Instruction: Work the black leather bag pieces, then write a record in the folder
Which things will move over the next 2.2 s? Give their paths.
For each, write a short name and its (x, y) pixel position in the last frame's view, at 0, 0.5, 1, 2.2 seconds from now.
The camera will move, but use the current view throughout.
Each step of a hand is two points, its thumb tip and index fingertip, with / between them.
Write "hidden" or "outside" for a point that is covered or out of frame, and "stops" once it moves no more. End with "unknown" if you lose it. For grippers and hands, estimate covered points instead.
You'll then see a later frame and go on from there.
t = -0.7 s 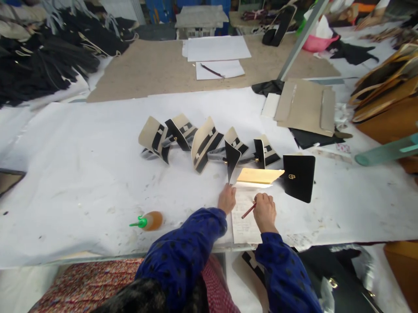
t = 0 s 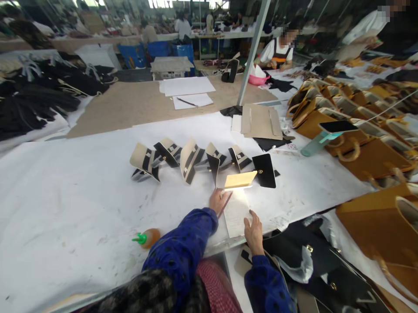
notebook with yellow cover: (238, 206) (237, 226) (240, 270) (260, 281)
left hand: (226, 193)/(225, 190) (230, 208)/(231, 204) (231, 242)/(234, 228) (243, 231)/(242, 226)
right hand: (243, 218)/(247, 211) (271, 237)/(257, 227) (255, 250)/(250, 244) (282, 267)/(274, 262)

